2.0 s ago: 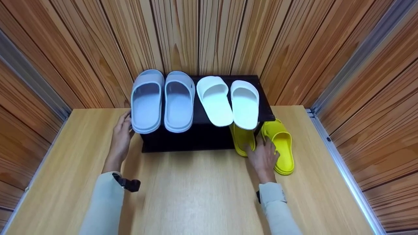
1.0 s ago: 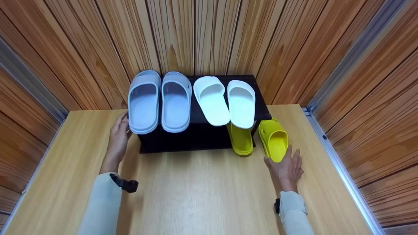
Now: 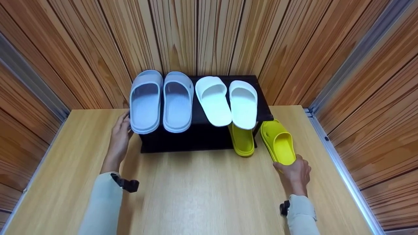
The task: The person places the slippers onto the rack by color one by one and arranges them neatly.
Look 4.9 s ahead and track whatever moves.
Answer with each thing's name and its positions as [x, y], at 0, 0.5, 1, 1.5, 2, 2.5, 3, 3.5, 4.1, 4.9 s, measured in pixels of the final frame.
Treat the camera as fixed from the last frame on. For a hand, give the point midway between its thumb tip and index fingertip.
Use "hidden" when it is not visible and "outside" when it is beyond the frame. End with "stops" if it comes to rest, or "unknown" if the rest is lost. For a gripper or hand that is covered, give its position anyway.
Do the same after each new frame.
yellow slipper: [280, 144] [287, 140] [293, 142] [292, 146] [289, 150] [281, 152] [273, 150] [264, 148] [256, 146] [248, 142]
right hand: [287, 161] [300, 157] [308, 160] [308, 162] [307, 165] [300, 165] [291, 162] [282, 159] [274, 158] [262, 154]

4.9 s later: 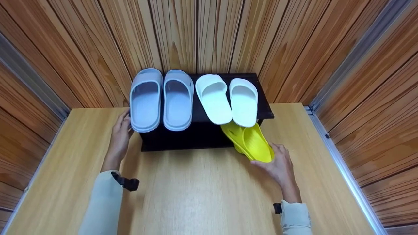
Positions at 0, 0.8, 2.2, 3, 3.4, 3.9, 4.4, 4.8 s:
yellow slipper: [249, 140] [241, 136] [227, 132] [223, 132] [221, 133] stops
right hand: [263, 152] [252, 150] [236, 144] [230, 144] [226, 146] stops

